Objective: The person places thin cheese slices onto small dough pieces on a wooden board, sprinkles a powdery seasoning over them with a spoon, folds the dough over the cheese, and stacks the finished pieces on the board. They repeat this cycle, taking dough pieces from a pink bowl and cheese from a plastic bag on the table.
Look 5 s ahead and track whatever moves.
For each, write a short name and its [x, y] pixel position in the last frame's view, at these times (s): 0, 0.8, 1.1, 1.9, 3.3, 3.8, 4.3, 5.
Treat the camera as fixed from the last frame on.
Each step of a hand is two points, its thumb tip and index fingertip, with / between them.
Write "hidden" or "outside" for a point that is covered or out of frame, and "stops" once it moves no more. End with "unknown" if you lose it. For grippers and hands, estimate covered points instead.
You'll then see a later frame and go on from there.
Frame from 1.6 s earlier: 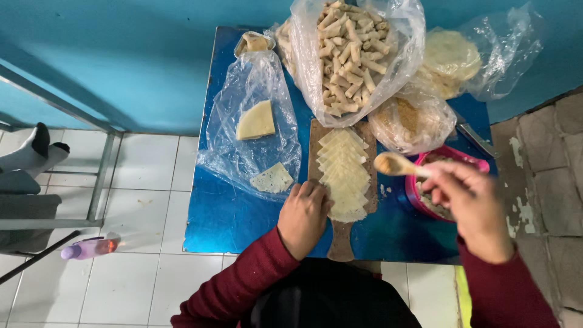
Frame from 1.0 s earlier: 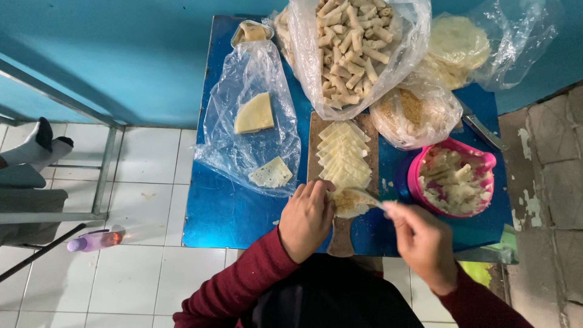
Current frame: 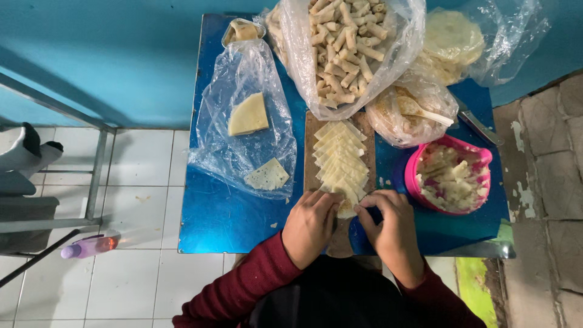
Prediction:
thin pale pastry wrapper: [346, 202] [349, 211] [349, 200] [346, 189] [339, 177] [337, 166] [346, 150] [353, 3]
left hand: [336, 206]/[338, 200] [345, 221]/[346, 203] [345, 205]/[344, 190] [336, 190]/[338, 183] [325, 188]/[331, 174] [324, 178]/[332, 164] [330, 177]/[334, 144] [346, 74]/[360, 23]
right hand: [358, 208]/[365, 202] [364, 214]/[359, 203] [360, 203]/[358, 196] [354, 187]/[353, 180] [347, 173]/[346, 168] [345, 166]/[342, 160] [353, 160]/[356, 150] [427, 112]/[441, 97]

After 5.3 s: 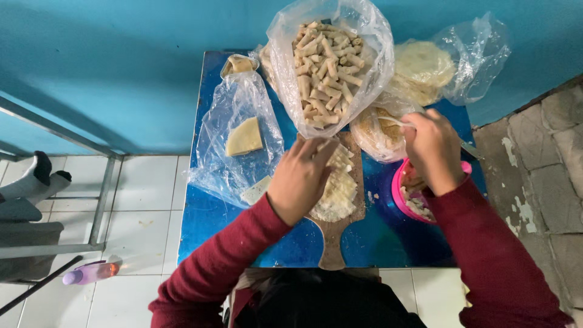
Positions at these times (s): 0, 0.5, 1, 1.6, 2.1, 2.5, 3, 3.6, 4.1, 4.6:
small white plastic spoon: [399, 122] [409, 126] [372, 184] [357, 199] [358, 200] [383, 182] [413, 131] stops
thin pale pastry wrapper: [334, 204] [334, 204] [334, 204] [334, 204] [334, 204] [334, 204] [348, 205] [344, 206] [341, 215] [343, 207]
left hand: [332, 169]/[335, 141] [310, 206]/[306, 198] [311, 206]/[307, 201] [322, 206]/[321, 189] [328, 208]/[326, 186] [329, 206]/[328, 187] [332, 206]/[334, 183] [330, 208]/[333, 185] [331, 230]/[339, 207] [338, 206]/[336, 201]
right hand: [405, 127]/[405, 120] [420, 122]/[414, 120] [389, 184]/[382, 177] [379, 204]/[374, 199] [381, 206]/[376, 201] [409, 184]/[403, 176] [388, 180]/[391, 173] [358, 208]/[361, 198] [354, 223]/[349, 209] [352, 211]/[355, 208]

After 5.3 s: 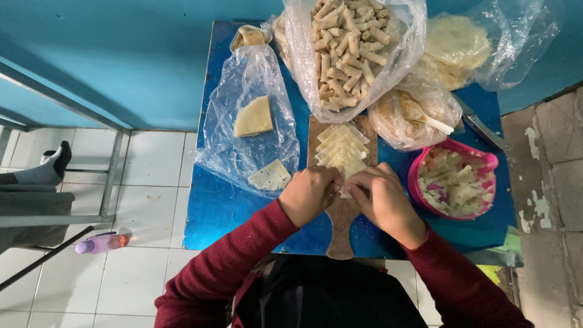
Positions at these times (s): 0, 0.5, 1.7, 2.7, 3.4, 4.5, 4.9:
thin pale pastry wrapper: [343, 189] [342, 189] [341, 186] [336, 164] [330, 152] [343, 164] [343, 161]
left hand: [334, 191]/[336, 184] [337, 191]/[337, 185] [330, 195]/[334, 184] [329, 169]/[331, 161] [327, 178]/[319, 154] [253, 305]/[256, 251] outside/[218, 271]
right hand: [348, 188]/[348, 185] [348, 187]/[348, 185] [344, 184]/[347, 181] [341, 165]/[343, 161] [334, 169]/[334, 142] [349, 165]/[360, 132] [349, 162]/[361, 132]

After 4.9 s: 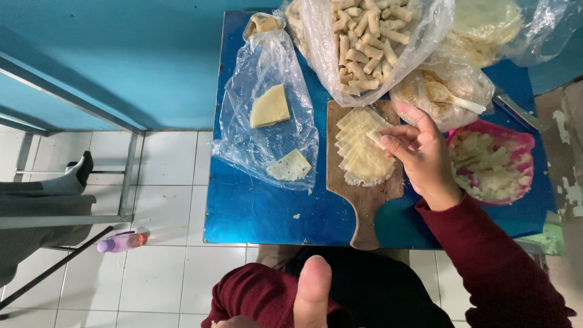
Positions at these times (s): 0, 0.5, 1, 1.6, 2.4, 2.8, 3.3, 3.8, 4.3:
small white plastic spoon: [454, 99] [452, 98] [451, 96] [451, 89] [396, 160] [397, 162] [439, 122] [448, 90] [448, 90]
thin pale pastry wrapper: [377, 138] [371, 57] hidden hidden hidden hidden hidden hidden hidden
left hand: [282, 301]/[277, 238] [266, 301]/[263, 238] [355, 206]/[345, 174] [360, 176]/[355, 169] [362, 171]/[359, 160] [355, 171]/[358, 153] [353, 163]/[354, 149] [345, 161]/[348, 139] [358, 157]/[357, 133]
right hand: [384, 139]/[395, 107] [426, 44]/[427, 10] [451, 106]/[468, 97] [472, 79]/[472, 78] [426, 169]/[422, 161] [429, 175]/[422, 164] [470, 131]/[465, 123] [383, 161]/[367, 155] [383, 158]/[388, 154]

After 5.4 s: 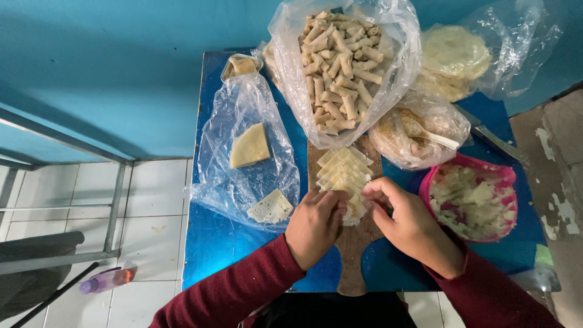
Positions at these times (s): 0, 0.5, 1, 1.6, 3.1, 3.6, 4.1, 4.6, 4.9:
right hand: [368, 205]/[366, 193] [360, 211]/[362, 191] [364, 227]/[358, 212] [357, 209]/[359, 205] [358, 207]/[356, 203] [357, 216]/[357, 204] [354, 204]/[356, 201] stops

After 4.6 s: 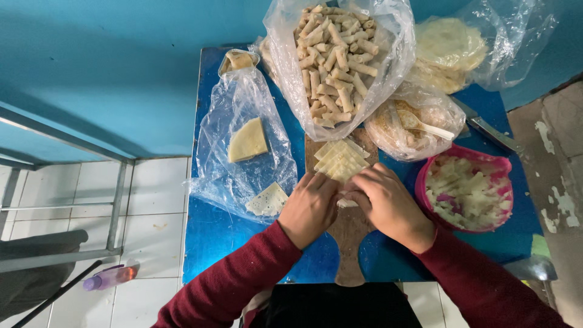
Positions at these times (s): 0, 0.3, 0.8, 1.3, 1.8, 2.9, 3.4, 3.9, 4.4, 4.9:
small white plastic spoon: [424, 127] [424, 127] [424, 127] [424, 127] [424, 127] [419, 125] [433, 132] [362, 193] [435, 126] [420, 130]
thin pale pastry wrapper: [343, 192] [343, 190] [341, 186] [333, 179] hidden hidden hidden hidden hidden hidden
thin pale pastry wrapper: hidden hidden hidden [337, 200] [360, 208] [351, 193] [351, 193] [351, 193] [352, 196] [350, 191]
left hand: [335, 200]/[338, 190] [334, 195]/[334, 188] [335, 194]/[335, 185] [328, 199]/[324, 180] [349, 225]/[351, 212] [336, 201]/[325, 195] [331, 196]/[325, 187] [329, 195]/[326, 182] [336, 196]/[339, 186] [341, 195]/[342, 183]
right hand: [351, 194]/[351, 188] [351, 190]/[351, 186] [348, 190]/[347, 184] [343, 187]/[340, 176] [385, 201]/[379, 177] [432, 123]/[423, 119] [467, 139]/[454, 133] [393, 215]/[381, 202] [440, 156]/[448, 129] [361, 198]/[365, 188]

